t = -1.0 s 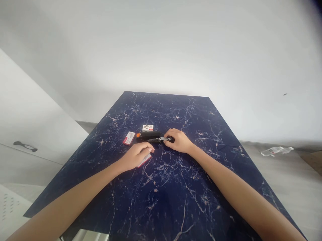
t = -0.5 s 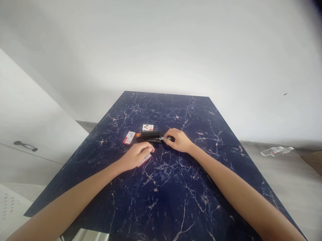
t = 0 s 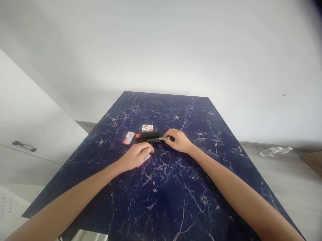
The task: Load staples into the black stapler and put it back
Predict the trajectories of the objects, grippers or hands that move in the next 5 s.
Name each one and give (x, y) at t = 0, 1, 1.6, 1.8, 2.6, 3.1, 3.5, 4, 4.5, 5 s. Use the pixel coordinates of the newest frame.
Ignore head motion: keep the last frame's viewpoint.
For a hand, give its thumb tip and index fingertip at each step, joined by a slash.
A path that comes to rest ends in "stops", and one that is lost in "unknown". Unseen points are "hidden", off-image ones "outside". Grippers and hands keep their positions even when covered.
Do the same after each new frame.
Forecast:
black stapler with orange button: (149, 137) (149, 136) (149, 136) (149, 136) (149, 136) (149, 136) (149, 140) (155, 143) (158, 145) (159, 146)
red and white staple box: (144, 161) (144, 161) (144, 161) (144, 161) (144, 161) (144, 161) (144, 161) (147, 164) (144, 154) (152, 158)
left hand: (151, 148)/(154, 153) (153, 152)/(155, 150) (149, 147)/(152, 138) (149, 147)/(153, 140) (151, 150)/(155, 142) (143, 141)/(144, 132) (146, 144)/(148, 137) (152, 155)/(155, 138) (150, 163)/(154, 145) (133, 147)/(138, 136)
right hand: (165, 139)/(164, 139) (156, 154)/(151, 152) (165, 140)/(163, 138) (166, 139)/(163, 139) (166, 138)/(163, 138) (169, 137)/(170, 141) (160, 153)/(165, 154) (168, 143)/(164, 141) (167, 143)/(164, 145) (167, 148)/(166, 149)

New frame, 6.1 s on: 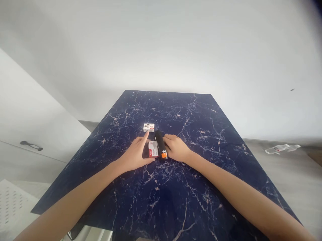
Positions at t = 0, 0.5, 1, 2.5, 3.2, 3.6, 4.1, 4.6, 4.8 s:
black stapler with orange button: (160, 145) (158, 147) (158, 148) (159, 147) (241, 133) (243, 133) (241, 132) stops
red and white staple box: (153, 153) (150, 158) (150, 159) (151, 157) (232, 142) (232, 143) (233, 141) (230, 144) (230, 144)
red and white staple box: (153, 149) (150, 153) (150, 153) (151, 153) (232, 139) stops
small white printed box: (149, 127) (149, 127) (149, 128) (150, 142) (227, 130) (229, 130) (228, 130) stops
left hand: (154, 159)/(151, 132) (152, 164)/(153, 133) (142, 135)/(149, 127) (149, 165)/(153, 132) (235, 150)/(232, 121) (235, 151)/(231, 121) (236, 151)/(231, 121) (225, 131)/(222, 118) (204, 123)/(203, 114)
right hand: (166, 145)/(165, 148) (163, 148)/(162, 150) (163, 147)/(163, 150) (163, 146)/(163, 148) (258, 129)/(244, 128) (260, 130)/(245, 129) (253, 130)/(240, 131) (244, 131)/(239, 130) (243, 132)/(237, 132)

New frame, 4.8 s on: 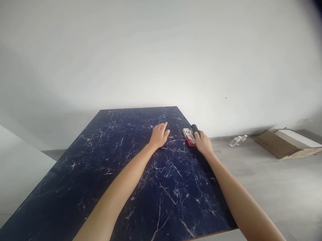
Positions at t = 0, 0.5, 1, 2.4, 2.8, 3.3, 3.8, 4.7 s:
black stapler with orange button: (196, 132) (196, 132) (196, 134) (196, 134) (196, 134) (196, 134) (196, 134) (149, 133)
red and white staple box: (191, 143) (191, 143) (191, 143) (191, 143) (191, 143) (191, 143) (191, 143) (144, 145)
red and white staple box: (191, 139) (191, 139) (191, 139) (191, 139) (191, 139) (191, 139) (191, 139) (144, 141)
small white printed box: (187, 132) (187, 132) (187, 132) (187, 132) (187, 132) (187, 132) (187, 132) (142, 133)
left hand: (168, 129)/(167, 122) (124, 120)/(127, 119) (135, 125)/(137, 122) (140, 129)/(140, 131) (140, 128)/(140, 130) (141, 127)/(140, 130) (141, 127)/(140, 130) (114, 148)/(115, 149)
right hand: (196, 132)/(195, 133) (195, 132)/(196, 133) (145, 133)/(142, 126) (141, 131)/(139, 130) (141, 131)/(139, 129) (141, 130)/(139, 129) (143, 129)/(140, 127) (148, 139)/(151, 138)

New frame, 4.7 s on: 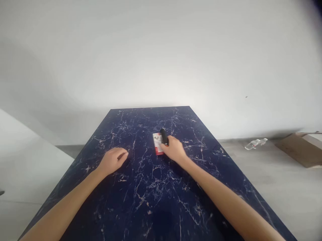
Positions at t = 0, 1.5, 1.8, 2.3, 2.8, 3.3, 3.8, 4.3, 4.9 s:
black stapler with orange button: (165, 138) (113, 150) (111, 147) (109, 145) (108, 146) (109, 145) (110, 147) (110, 144) (111, 142)
red and white staple box: (159, 151) hidden (95, 154) stops
red and white staple box: (159, 147) hidden (95, 151) (93, 150) hidden hidden hidden hidden hidden
small white printed box: (157, 138) (110, 143) (111, 141) (106, 139) stops
silver strip of staples: hidden hidden hidden hidden (126, 142) (124, 139) (127, 140) (123, 146) (119, 152)
left hand: (128, 153)/(129, 154) (109, 157)/(113, 145) (102, 152)/(104, 144) (101, 149)/(102, 143) (103, 151)/(103, 146) (106, 152)/(105, 148) (107, 153)/(107, 150) (108, 150)/(107, 149) (110, 154)/(108, 150)
right hand: (163, 144)/(166, 144) (128, 146)/(124, 143) (123, 149)/(122, 147) (126, 147)/(123, 146) (137, 137)/(132, 136) (134, 142)/(130, 141) (136, 141)/(132, 137) (122, 146)/(119, 141) (122, 152)/(117, 147)

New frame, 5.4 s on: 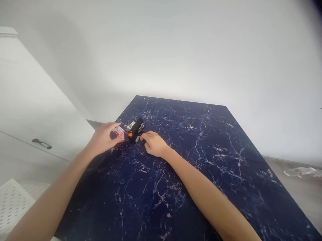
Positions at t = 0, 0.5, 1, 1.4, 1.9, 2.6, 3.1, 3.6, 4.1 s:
red and white staple box: (118, 131) (138, 140) (143, 137) (144, 134) stops
left hand: (123, 136)/(122, 124) (138, 148)/(144, 139) (137, 139)/(139, 136) (153, 153)/(158, 151) (183, 179)/(186, 150) (181, 172)/(187, 151) (181, 172)/(188, 152) (111, 106)/(113, 106) (130, 124)/(134, 120)
right hand: (148, 143)/(141, 141) (153, 134)/(147, 132) (152, 137)/(147, 134) (167, 161)/(161, 154) (174, 184)/(169, 158) (174, 186)/(170, 158) (174, 184)/(170, 158) (176, 173)/(170, 162) (176, 172)/(170, 162)

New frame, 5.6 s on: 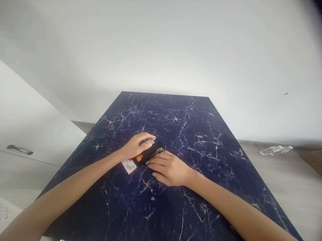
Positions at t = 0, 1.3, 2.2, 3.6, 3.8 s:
black stapler with orange button: (150, 152) (155, 143) (151, 141) (153, 141) (154, 141)
red and white staple box: hidden (175, 154) (176, 157) (169, 163) (169, 163)
silver strip of staples: hidden (168, 140) (172, 146) (169, 143) (168, 139)
left hand: (150, 139)/(155, 137) (151, 150)/(157, 134) (148, 144)/(151, 137) stops
right hand: (155, 172)/(150, 167) (168, 141)/(168, 147) (174, 142)/(171, 148) (174, 143)/(169, 143) (171, 143)/(170, 142)

